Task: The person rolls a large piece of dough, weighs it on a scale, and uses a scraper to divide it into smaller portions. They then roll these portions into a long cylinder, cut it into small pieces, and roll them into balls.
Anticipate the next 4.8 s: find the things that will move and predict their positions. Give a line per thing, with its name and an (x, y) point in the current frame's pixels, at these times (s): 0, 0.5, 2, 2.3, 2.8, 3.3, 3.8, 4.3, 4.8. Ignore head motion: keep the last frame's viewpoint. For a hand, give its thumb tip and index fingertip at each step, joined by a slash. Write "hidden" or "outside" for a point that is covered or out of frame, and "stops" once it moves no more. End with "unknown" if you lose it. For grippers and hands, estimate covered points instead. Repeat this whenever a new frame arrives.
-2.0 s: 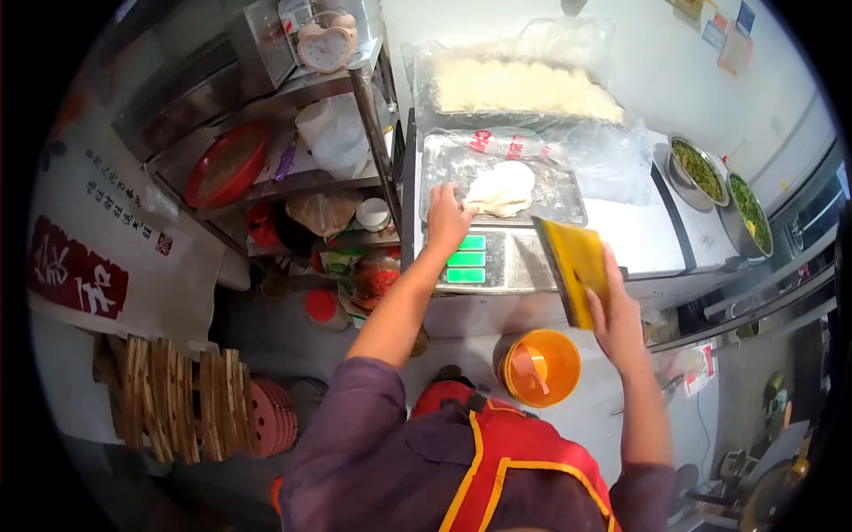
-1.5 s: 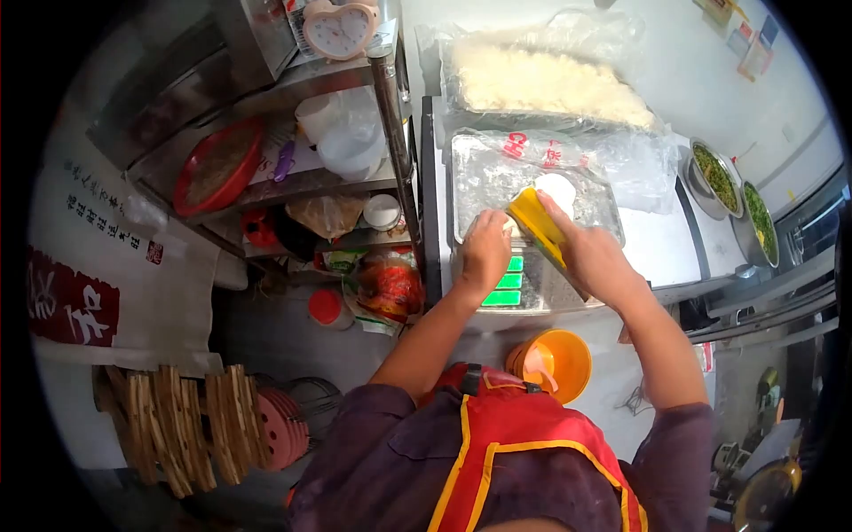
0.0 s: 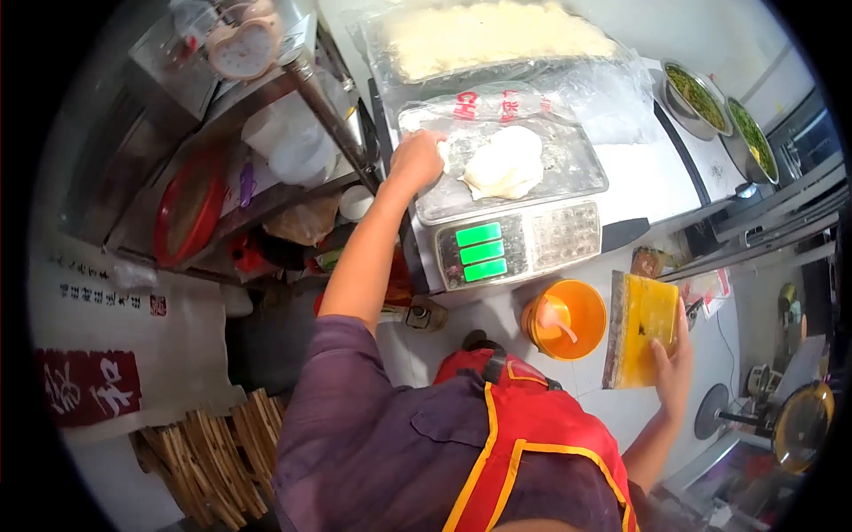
yellow dough scraper: (643, 331) (635, 384) outside outside outside outside outside (639, 477) (669, 358)
dough portion: (506, 164) (507, 143) outside outside outside outside outside hidden hidden
dough portion: hidden hidden outside outside outside outside outside (578, 370) (504, 144)
left hand: (434, 146)/(440, 136) (506, 149)/(494, 120) outside outside outside outside outside/(612, 530) (577, 376)/(578, 362) (514, 142)/(506, 138)
right hand: (659, 346)/(681, 300) (642, 402)/(672, 372) outside outside outside outside outside (645, 486)/(665, 466) (678, 368)/(691, 341)

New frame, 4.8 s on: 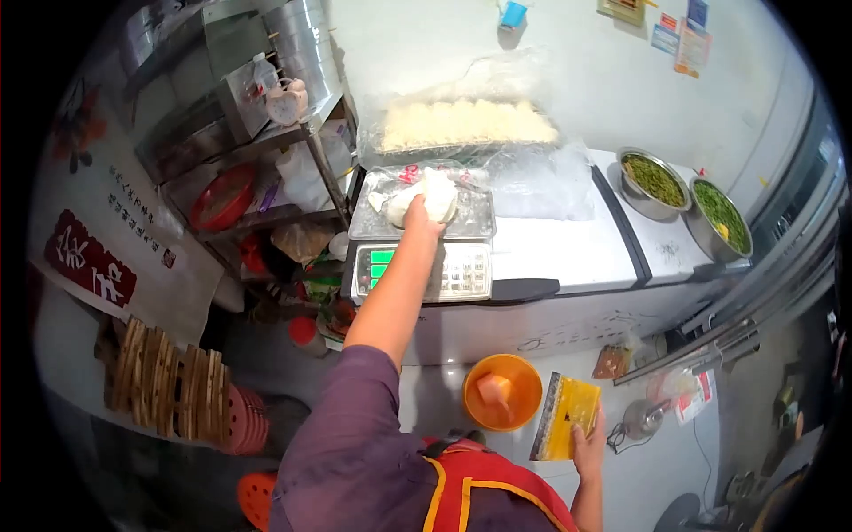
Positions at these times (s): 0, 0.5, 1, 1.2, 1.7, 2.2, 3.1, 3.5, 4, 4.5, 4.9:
yellow dough scraper: (567, 418) (546, 335) (455, 210) (428, 201) (401, 195) (394, 196) (420, 201) (412, 197) (414, 192) (408, 197) (411, 200)
small dough piece: hidden hidden hidden hidden hidden hidden (341, 186) (351, 202) (372, 206) hidden hidden
left hand: (425, 193)/(428, 194) (372, 198)/(366, 196) (375, 206)/(376, 196) (365, 189)/(368, 190) (369, 197)/(378, 200) (398, 212)/(392, 201) (330, 183)/(336, 177) (342, 188)/(357, 190) (371, 192)/(372, 193) (407, 202)/(403, 199) (376, 210)/(384, 205)
right hand: (578, 431)/(597, 402) (559, 348)/(582, 320) (467, 225)/(485, 188) (442, 209)/(451, 170) (419, 197)/(412, 160) (410, 199)/(397, 163) (439, 197)/(425, 157) (433, 194)/(418, 155) (434, 191)/(418, 154) (433, 207)/(417, 166) (432, 204)/(418, 167)

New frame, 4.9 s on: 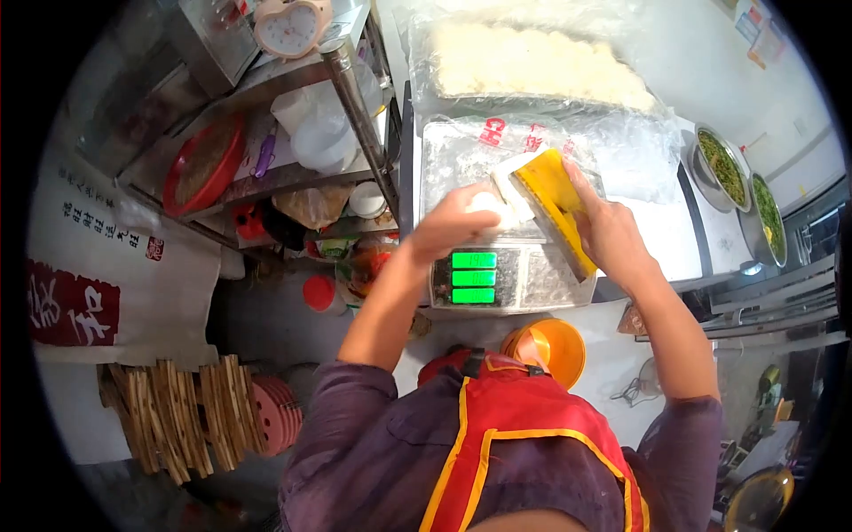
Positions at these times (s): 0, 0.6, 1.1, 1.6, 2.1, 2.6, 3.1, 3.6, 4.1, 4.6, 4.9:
yellow dough scraper: (555, 209) (642, 238) (653, 356) (624, 492) outside outside outside outside outside outside outside
dough portion: (515, 184) (515, 184) (558, 181) (557, 265) outside outside outside stops
left hand: (498, 217)/(501, 200) (508, 208)/(499, 181) (547, 189)/(553, 154) (544, 256)/(553, 241) outside outside outside outside outside outside outside
right hand: (584, 220)/(572, 159) (667, 249)/(684, 203) (661, 371)/(690, 355) (621, 505)/(646, 500) outside outside outside outside outside outside outside

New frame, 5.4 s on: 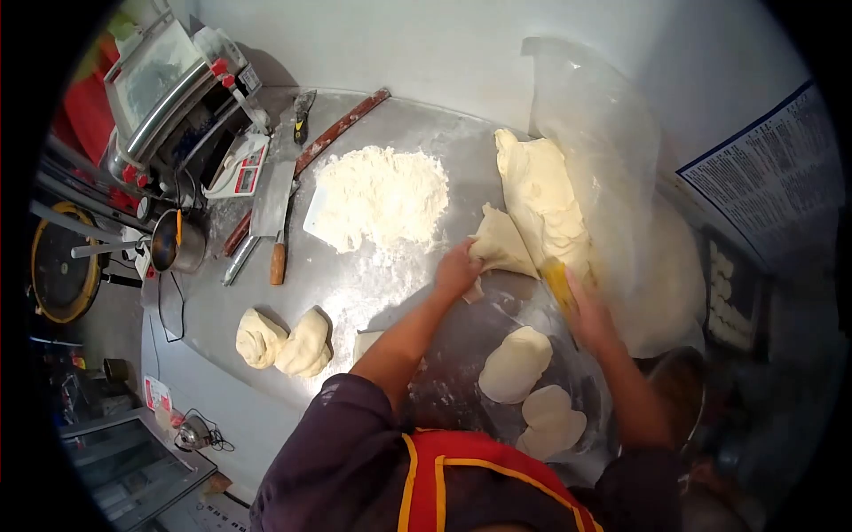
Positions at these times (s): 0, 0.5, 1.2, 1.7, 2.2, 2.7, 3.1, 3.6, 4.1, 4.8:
yellow dough scraper: (558, 283) (569, 360) (498, 271) (518, 226) (531, 324) (560, 348) (583, 392) (573, 408) (560, 457) (343, 515)
dough portion: (499, 245) (471, 228) (431, 291) (434, 281) (442, 289) (471, 297) (452, 254) (468, 300) (466, 288) (272, 507)
left hand: (481, 260)/(476, 239) (467, 238)/(471, 202) (418, 298)/(401, 271) (483, 267)/(469, 244) (415, 264)/(392, 251) (482, 338)/(492, 306) (454, 257)/(449, 229) (476, 303)/(474, 260) (474, 291)/(475, 271) outside/(255, 522)
right hand: (578, 307)/(572, 267) (579, 374)/(611, 339) (519, 299)/(507, 266) (535, 250)/(528, 214) (537, 351)/(557, 321) (561, 374)/(594, 350) (579, 413)/(614, 397) (570, 431)/(605, 417) (554, 476)/(590, 468) (367, 526)/(359, 510)

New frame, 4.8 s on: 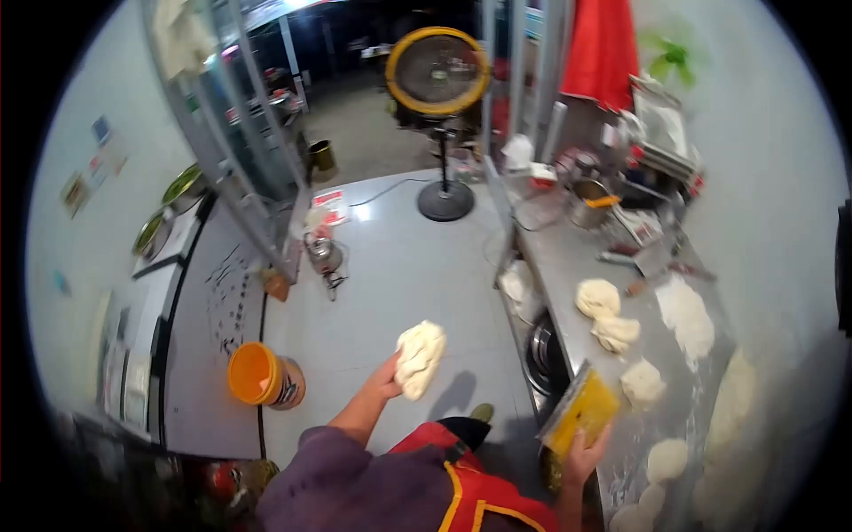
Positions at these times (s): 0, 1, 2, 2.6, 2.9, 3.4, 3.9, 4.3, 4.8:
yellow dough scraper: (579, 412) (204, 365) (187, 366) (219, 359) (253, 368) (277, 412) (375, 497) (428, 498) (488, 462)
dough portion: (419, 358) (100, 362) (137, 290) stops
left hand: (407, 347)/(426, 343) (108, 367)/(98, 363) (101, 384)/(102, 387) (201, 357)/(203, 350) (251, 372)/(259, 365) (281, 371)/(291, 370) (434, 458)/(455, 446) (483, 482)/(507, 467) (478, 449)/(490, 451)
right hand: (583, 434)/(611, 415) (207, 372)/(207, 347) (188, 368)/(188, 345) (220, 371)/(224, 349) (252, 381)/(259, 369) (271, 416)/(276, 428) (361, 489)/(372, 510) (411, 496)/(425, 515) (470, 479)/(494, 468)

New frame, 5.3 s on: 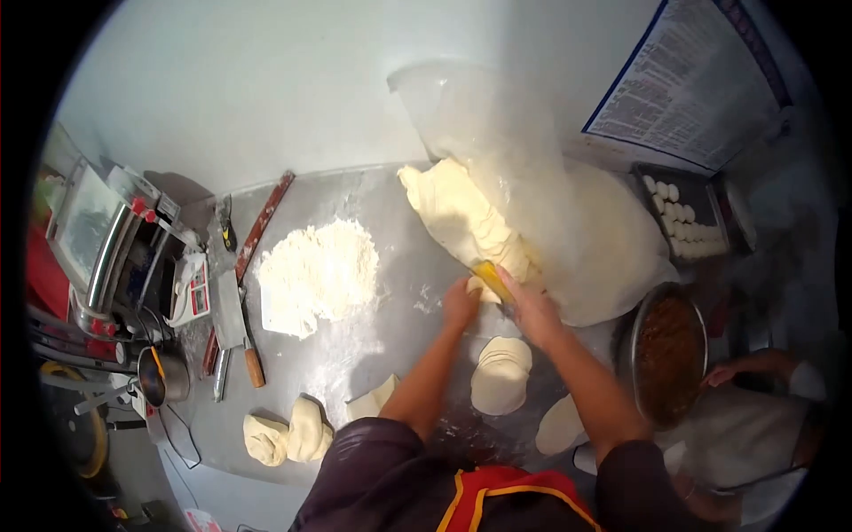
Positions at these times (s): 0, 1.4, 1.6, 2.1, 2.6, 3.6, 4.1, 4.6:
yellow dough scraper: (493, 281) outside outside outside hidden hidden hidden hidden
small dough piece: (481, 289) outside outside hidden hidden hidden hidden hidden
left hand: (477, 291)/(468, 280) outside outside unknown
right hand: (519, 307)/(504, 267) outside outside unknown

